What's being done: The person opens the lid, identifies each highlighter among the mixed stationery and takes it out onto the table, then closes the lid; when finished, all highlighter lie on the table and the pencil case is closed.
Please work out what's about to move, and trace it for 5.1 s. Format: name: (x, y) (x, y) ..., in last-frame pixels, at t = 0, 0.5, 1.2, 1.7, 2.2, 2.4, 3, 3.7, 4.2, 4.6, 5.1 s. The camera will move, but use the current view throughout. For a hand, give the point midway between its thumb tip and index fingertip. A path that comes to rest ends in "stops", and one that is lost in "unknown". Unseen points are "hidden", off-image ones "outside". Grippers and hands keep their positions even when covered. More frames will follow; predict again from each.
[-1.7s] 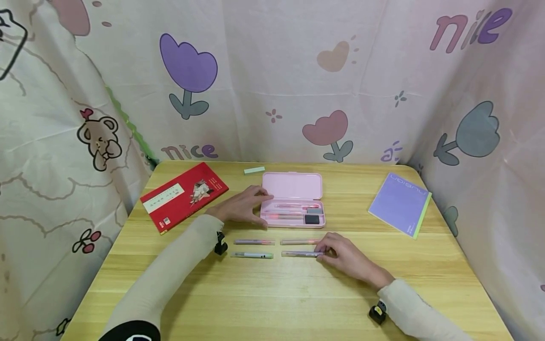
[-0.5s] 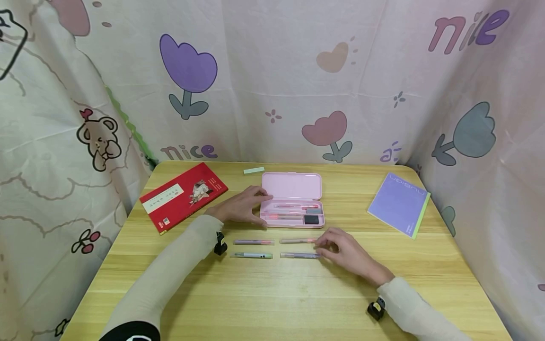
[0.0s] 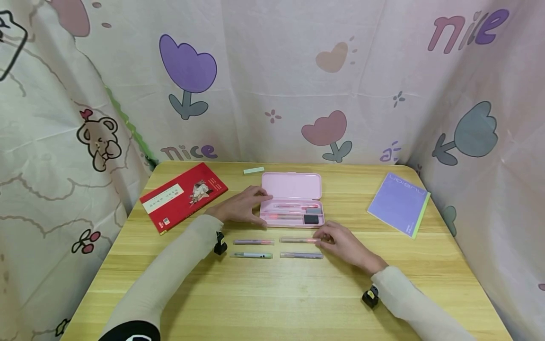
peach-pink highlighter: (285, 217) (285, 217) (285, 217) (285, 217) (285, 217) (285, 217) (285, 217) (285, 217) (286, 217) (295, 213) (335, 221)
right hand: (310, 245) (310, 245) (309, 243) (296, 220) (294, 219) (294, 219) (291, 222) (291, 222) (297, 220) (306, 214) (345, 224)

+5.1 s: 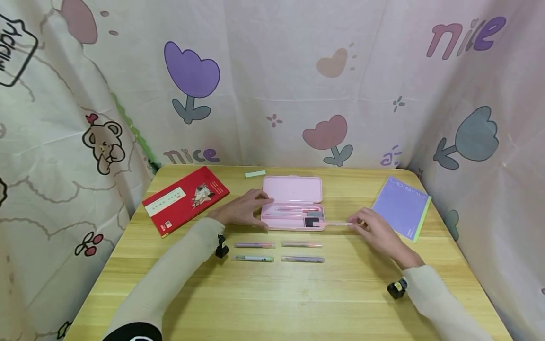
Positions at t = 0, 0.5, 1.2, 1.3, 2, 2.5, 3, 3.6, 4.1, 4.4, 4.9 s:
peach-pink highlighter: (336, 224) (345, 239) stops
pink and white highlighter: (288, 215) (288, 215) (288, 215) (288, 215) (288, 215) (288, 215) (288, 215) (289, 214) (295, 209) (321, 215) (348, 247)
right hand: (345, 227) (359, 243) (361, 245) (361, 245) (360, 246) (348, 228) (308, 216) (293, 218) (303, 212) (330, 218) (362, 251)

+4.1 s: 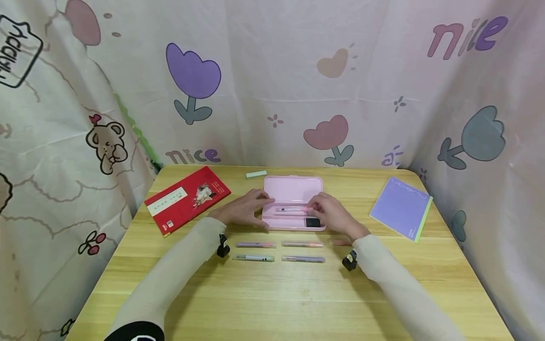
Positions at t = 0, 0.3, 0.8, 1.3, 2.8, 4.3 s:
pink and white highlighter: (295, 209) (321, 215) (349, 247) (351, 258) (350, 259) (344, 258)
right hand: (304, 212) (330, 218) (362, 251) (364, 262) (362, 264) (313, 199)

